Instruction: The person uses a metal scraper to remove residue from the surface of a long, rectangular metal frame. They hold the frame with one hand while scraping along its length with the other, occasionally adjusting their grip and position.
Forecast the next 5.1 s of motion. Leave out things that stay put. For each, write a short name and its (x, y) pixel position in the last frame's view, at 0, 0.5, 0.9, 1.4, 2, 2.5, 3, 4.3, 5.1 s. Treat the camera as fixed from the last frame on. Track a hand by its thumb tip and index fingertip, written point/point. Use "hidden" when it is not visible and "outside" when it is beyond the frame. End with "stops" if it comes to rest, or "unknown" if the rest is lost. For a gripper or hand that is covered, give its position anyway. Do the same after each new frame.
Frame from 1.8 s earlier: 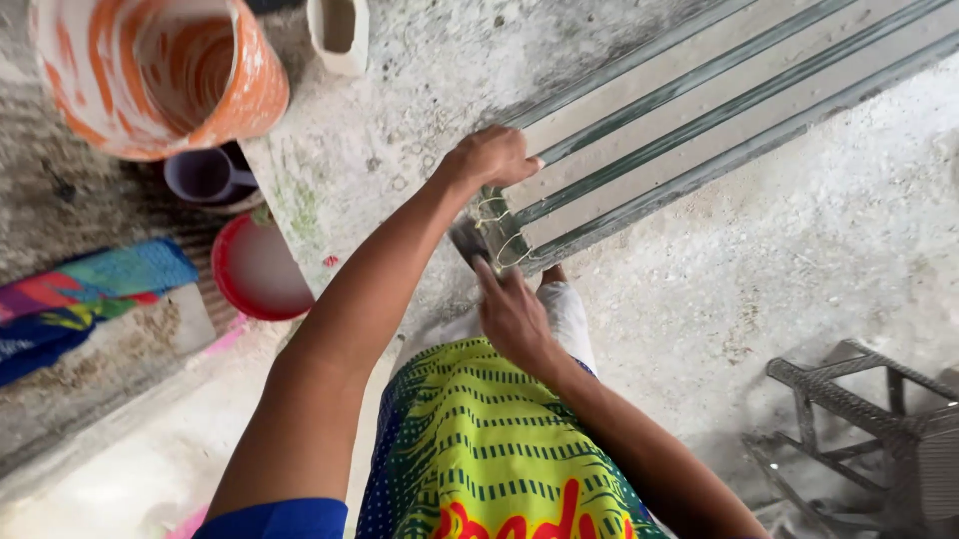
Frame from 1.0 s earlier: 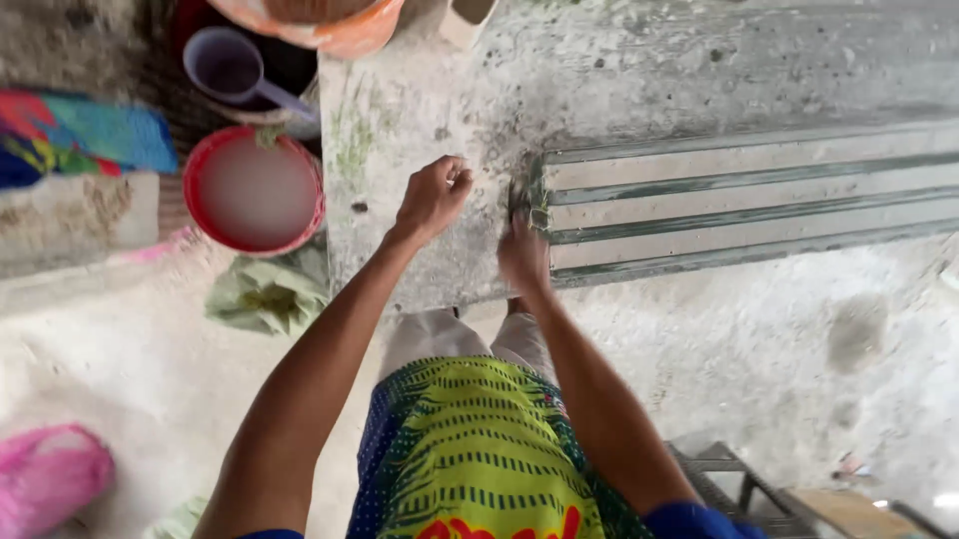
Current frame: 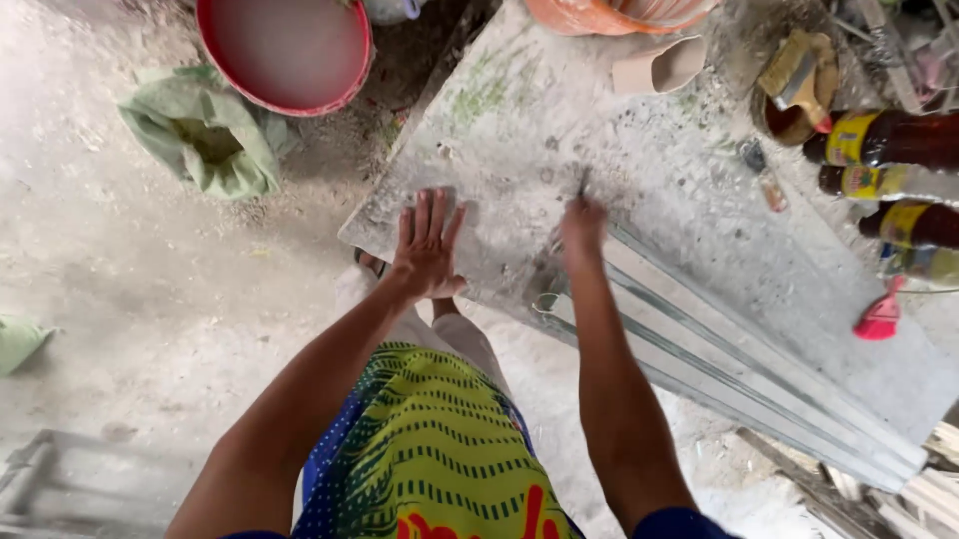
metal scraper: (583, 189) (582, 154) (588, 177) (583, 218) (637, 194) (399, 229) (468, 303) (777, 322) (793, 434)
left hand: (468, 286)/(460, 206) (468, 283)/(463, 203) (471, 288)/(467, 209) (470, 282)/(466, 205) (472, 284)/(468, 208) (320, 240)/(295, 215) (321, 242)/(288, 206) (572, 348)/(567, 331) (587, 333)/(580, 328)
right hand: (572, 212)/(567, 220) (569, 171)/(561, 181) (579, 193)/(573, 204) (572, 215)/(582, 208) (645, 174)/(645, 178) (410, 245)/(399, 250) (485, 328)/(473, 327) (764, 326)/(760, 325) (785, 432)/(764, 433)

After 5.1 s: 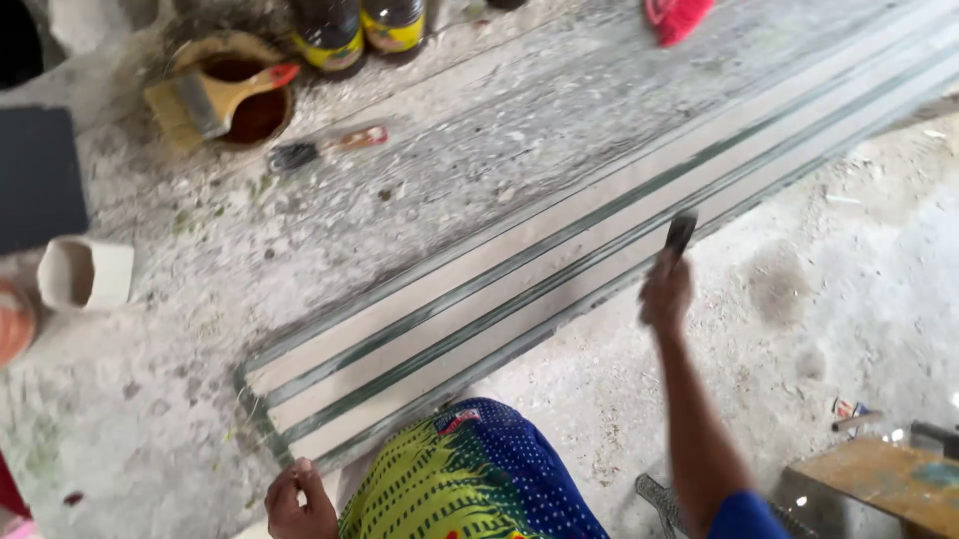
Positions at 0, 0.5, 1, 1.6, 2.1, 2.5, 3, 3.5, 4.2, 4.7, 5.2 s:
metal scraper: (679, 238) (590, 361) (579, 349) (453, 408) (407, 427) (424, 407) (453, 385) (498, 366) (365, 445) (364, 454) (470, 395)
left hand: (307, 465)/(303, 464) (396, 417)/(351, 357) (390, 410)/(349, 355) (349, 406)/(318, 367) (336, 408)/(319, 365) (342, 407)/(325, 361) (341, 407)/(321, 362) (345, 410)/(325, 363) (334, 409)/(313, 364) (338, 408)/(316, 364) (341, 414)/(319, 365)
right hand: (666, 248)/(658, 268) (569, 367)/(574, 371) (568, 363)/(560, 366) (461, 429)/(463, 424) (405, 450)/(416, 448) (441, 418)/(448, 423) (449, 411)/(460, 421) (488, 392)/(496, 399) (380, 468)/(395, 461) (378, 475)/(396, 475) (472, 423)/(465, 428)

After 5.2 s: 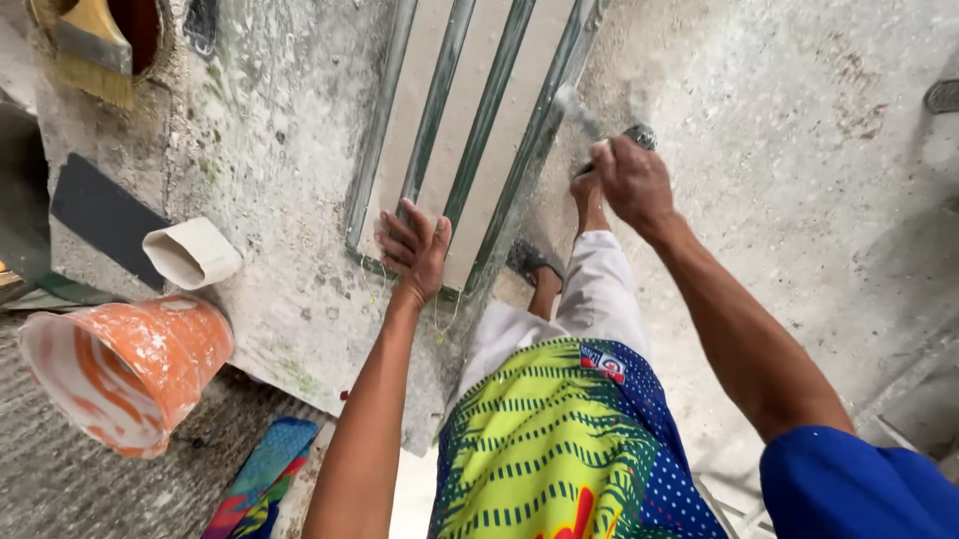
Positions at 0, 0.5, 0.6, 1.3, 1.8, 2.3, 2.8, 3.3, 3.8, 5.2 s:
metal scraper: (578, 118) (511, 241) (482, 295) (496, 273) (545, 237) (514, 217) (608, 149) (539, 232) (531, 198) outside
left hand: (451, 230)/(410, 208) (477, 319)/(449, 245) (460, 314)/(448, 262) (441, 291)/(431, 292) (442, 297)/(433, 296) (438, 303)/(433, 299) (452, 284)/(442, 287) (475, 173)/(420, 132) (480, 172)/(418, 136) outside
right hand: (600, 145)/(600, 160) (527, 266)/(528, 271) (512, 298)/(514, 298) (508, 293)/(510, 296) (537, 271)/(536, 276) (548, 226)/(535, 211) (604, 166)/(614, 168) (541, 269)/(546, 241) (533, 239)/(533, 211) (608, 30)/(597, 5)

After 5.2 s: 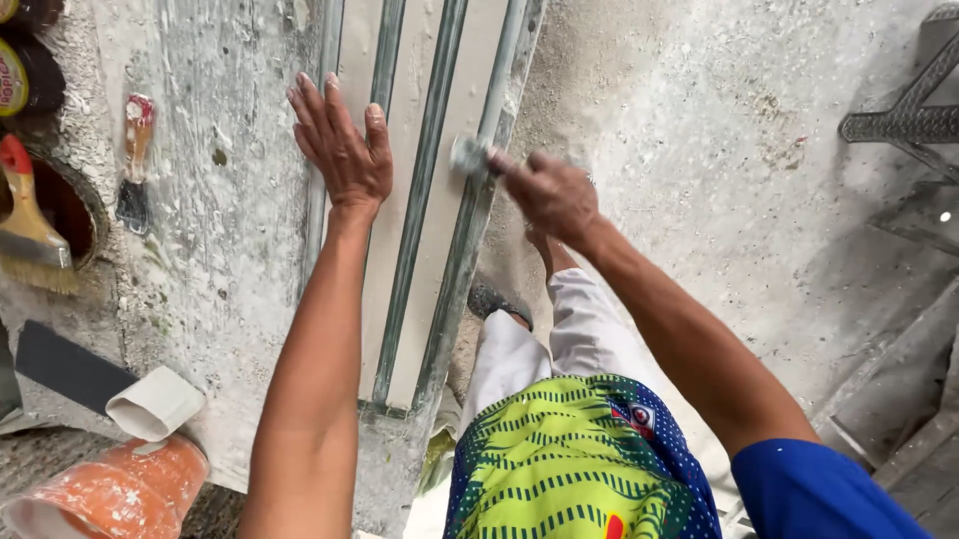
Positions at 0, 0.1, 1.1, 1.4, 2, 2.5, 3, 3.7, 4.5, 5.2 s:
metal scraper: (479, 159) (484, 148) (460, 238) (490, 129) (477, 177) (465, 192) (478, 213) outside (492, 107) outside
left hand: (374, 118)/(330, 87) (377, 110)/(328, 77) (379, 106)/(327, 71) (380, 104)/(328, 69) (382, 108)/(331, 72) (382, 109)/(328, 73) (381, 109)/(327, 75) (382, 111)/(326, 78) outside outside
right hand: (498, 198)/(484, 180) (501, 185)/(488, 166) (497, 242)/(459, 233) (514, 151)/(495, 135) (505, 181)/(488, 173) (504, 197)/(479, 178) (515, 192)/(473, 185) (552, 15)/outside (522, 110)/(498, 97) outside

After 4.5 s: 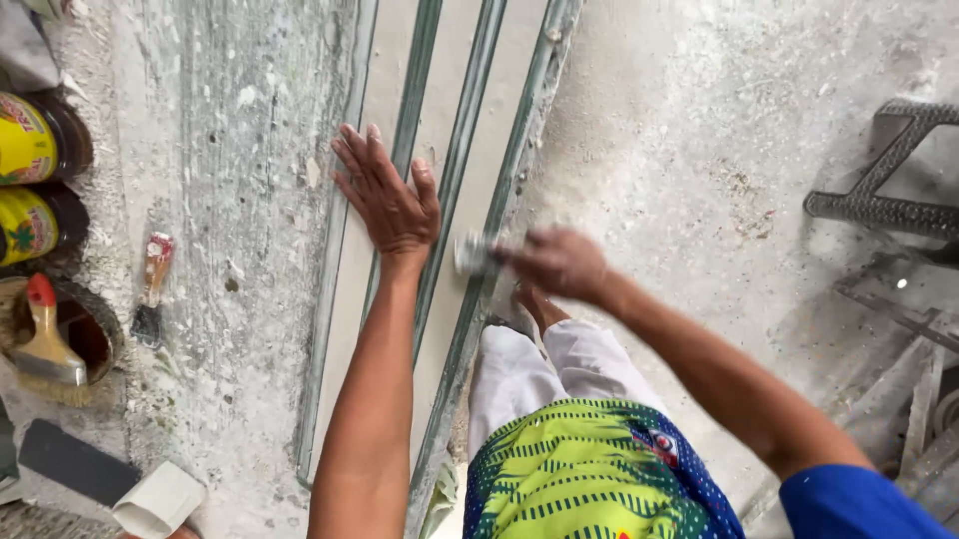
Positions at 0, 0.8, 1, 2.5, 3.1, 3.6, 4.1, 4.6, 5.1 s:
metal scraper: (481, 255) (548, 57) (512, 181) outside outside outside (566, 9) outside outside
left hand: (415, 163)/(365, 130) (402, 175)/(367, 138) (404, 175)/(370, 140) (421, 167)/(375, 134) (427, 166)/(374, 134) (433, 153)/(376, 122) outside outside outside
right hand: (508, 255)/(486, 249) (572, 86)/(562, 77) (532, 187)/(549, 185) outside outside outside (607, 3)/outside outside outside

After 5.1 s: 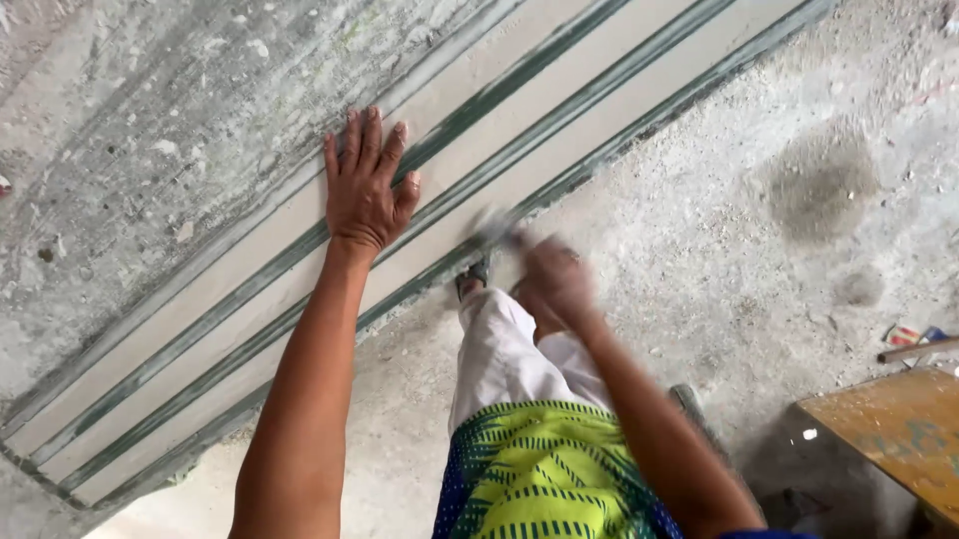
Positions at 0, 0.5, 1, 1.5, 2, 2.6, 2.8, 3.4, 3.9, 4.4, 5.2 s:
metal scraper: (502, 232) (497, 237) (524, 212) (547, 194) (563, 178) (584, 155) (822, 32) (685, 175) (594, 194) (582, 199) (446, 339)
left hand: (414, 173)/(401, 123) (414, 172)/(402, 125) (417, 172)/(403, 124) (419, 173)/(404, 127) (419, 174)/(404, 126) (529, 79)/(511, 21) (586, 51)/outside (587, 65)/(573, 6) (581, 64)/(572, 5) stops
right hand: (533, 257)/(526, 239) (526, 250)/(519, 231) (560, 246)/(542, 210) (577, 208)/(575, 197) (605, 209)/(589, 178) (613, 177)/(620, 182) (819, 56)/(832, 25) (691, 199)/(670, 201) (603, 202)/(599, 215) (587, 215)/(574, 199) (463, 334)/(459, 355)

